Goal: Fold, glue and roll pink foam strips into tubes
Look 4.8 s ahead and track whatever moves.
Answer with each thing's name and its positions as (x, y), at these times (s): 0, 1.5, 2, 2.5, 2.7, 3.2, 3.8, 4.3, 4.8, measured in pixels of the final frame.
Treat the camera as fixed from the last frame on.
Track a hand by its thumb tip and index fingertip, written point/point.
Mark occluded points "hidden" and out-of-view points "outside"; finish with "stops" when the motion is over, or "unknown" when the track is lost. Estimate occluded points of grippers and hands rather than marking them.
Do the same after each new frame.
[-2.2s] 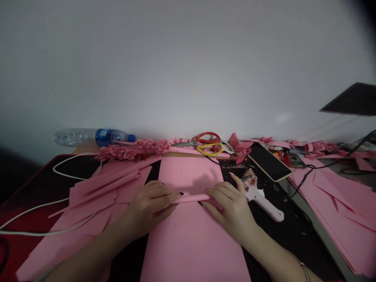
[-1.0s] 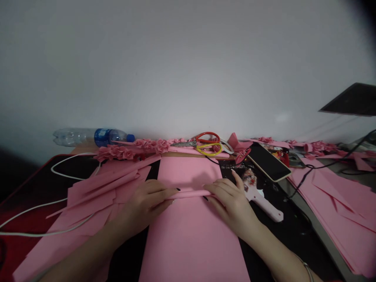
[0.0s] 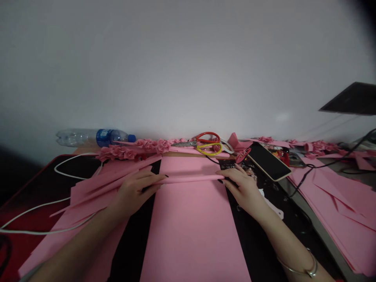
rolled pink foam tube: (193, 179) (195, 181) (194, 178) (194, 186) (193, 187) (192, 186) (192, 186) (189, 193) (189, 199)
left hand: (161, 183)/(166, 177) (159, 184)/(168, 181) (159, 184)/(164, 171) (162, 189)/(168, 181) (162, 189)/(167, 182) (162, 189)/(168, 182) (162, 188)/(167, 181) (167, 195)/(172, 188) (174, 202)/(173, 201)
right hand: (225, 178)/(215, 174) (227, 179)/(221, 177) (228, 179)/(222, 173) (218, 188)/(213, 186) (219, 188)/(213, 185) (218, 188)/(213, 186) (217, 188)/(212, 185) (209, 196)/(206, 192) (205, 199)/(201, 198)

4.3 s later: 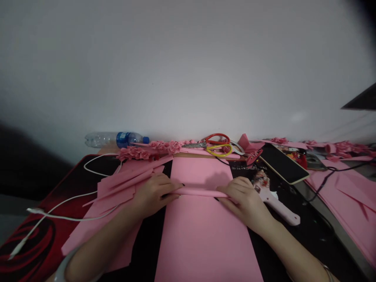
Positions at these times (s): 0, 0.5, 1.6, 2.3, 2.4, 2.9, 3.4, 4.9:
left hand: (180, 192)/(183, 186) (187, 199)/(185, 198) (186, 201)/(188, 195) (186, 201)/(189, 195) (186, 200)/(189, 195) (186, 198)/(189, 194) (186, 198)/(187, 197) unknown
right hand: (220, 195)/(216, 192) (215, 198)/(212, 197) (215, 198)/(212, 196) (216, 197)/(213, 198) (215, 197)/(212, 197) (214, 197)/(210, 194) (215, 197)/(208, 194) unknown

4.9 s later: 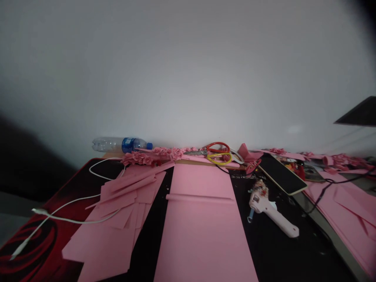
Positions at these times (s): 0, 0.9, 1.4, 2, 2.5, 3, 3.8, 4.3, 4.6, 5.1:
rolled pink foam tube: (200, 199) (200, 199) (200, 199) (198, 198) (203, 195) (216, 199) (229, 183) (227, 183) (227, 183) (223, 186)
thin pink foam tube: (143, 176) (143, 176) (143, 176) (143, 176) (144, 180) (145, 179) (161, 176) (160, 177) (159, 176) (148, 174)

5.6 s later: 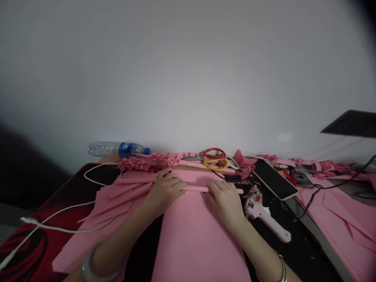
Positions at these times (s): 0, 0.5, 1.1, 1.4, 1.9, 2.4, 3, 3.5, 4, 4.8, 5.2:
rolled pink foam tube: (210, 190) (202, 195) (197, 194) (196, 195) (194, 194) (184, 197) (183, 199) (180, 194) (179, 201) (198, 181) (201, 181)
left hand: (186, 188)/(187, 186) (188, 193)/(186, 192) (187, 193)/(183, 195) (189, 195)/(184, 199) (188, 195)/(182, 197) (186, 198)/(180, 199) (192, 201)/(182, 202) (191, 199)/(180, 198) (188, 206)/(181, 203) (158, 163)/(164, 161) (162, 165)/(168, 162)
right hand: (207, 190)/(209, 191) (203, 197)/(203, 198) (203, 194)/(201, 195) (200, 196)/(203, 196) (201, 195)/(205, 197) (217, 198)/(205, 193) (214, 210)/(206, 209) (213, 203)/(213, 216) (214, 209)/(213, 214) (230, 191)/(223, 184) (233, 189)/(226, 184)

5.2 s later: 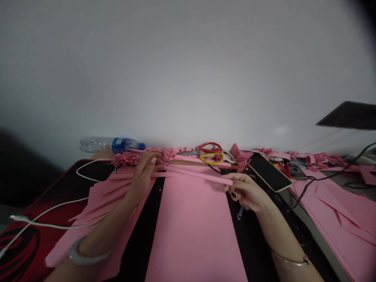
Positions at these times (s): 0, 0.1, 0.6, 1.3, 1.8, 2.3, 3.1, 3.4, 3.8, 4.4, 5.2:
rolled pink foam tube: (196, 175) (197, 176) (196, 178) (184, 170) (184, 175) (188, 180) (191, 182) (193, 182) (202, 182) (201, 184) (202, 172)
left hand: (156, 159)/(162, 156) (156, 159)/(162, 157) (159, 160)/(165, 159) (151, 155)/(154, 153) (152, 156)/(154, 154) (161, 161)/(165, 159) (165, 164)/(170, 155) (167, 168)/(173, 157) (171, 173)/(178, 161) (170, 167)/(168, 147) (161, 160)/(165, 153)
right hand: (227, 182)/(221, 177) (228, 183)/(222, 178) (227, 185)/(220, 180) (239, 170)/(232, 167) (242, 174)/(236, 170) (234, 174)/(228, 168) (237, 172)/(232, 164) (237, 172)/(232, 164) (240, 165)/(237, 161) (241, 166)/(238, 160) (230, 177)/(229, 171)

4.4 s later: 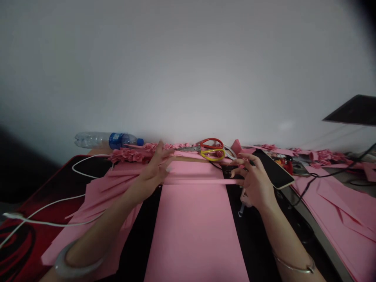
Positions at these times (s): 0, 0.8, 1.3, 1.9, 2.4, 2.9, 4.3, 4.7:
rolled pink foam tube: (203, 182) (203, 169) (185, 180) (172, 181) (205, 165) (201, 173) (208, 183) (209, 183)
thin pink foam tube: (138, 172) (138, 172) (138, 172) (138, 172) (138, 172) (137, 173) (139, 189) (140, 188)
left hand: (170, 164)/(167, 143) (160, 157)/(165, 149) (167, 164)/(170, 175) (145, 150)/(144, 163) (171, 169)/(175, 166) (168, 169)/(171, 169) (167, 184)/(169, 191) (168, 183)/(168, 191)
right hand: (245, 163)/(241, 156) (232, 175)/(231, 168) (221, 179)/(218, 173) (228, 177)/(219, 174) (218, 185)/(214, 187) (215, 186)/(208, 180) (217, 185)/(213, 181) (218, 184)/(213, 181)

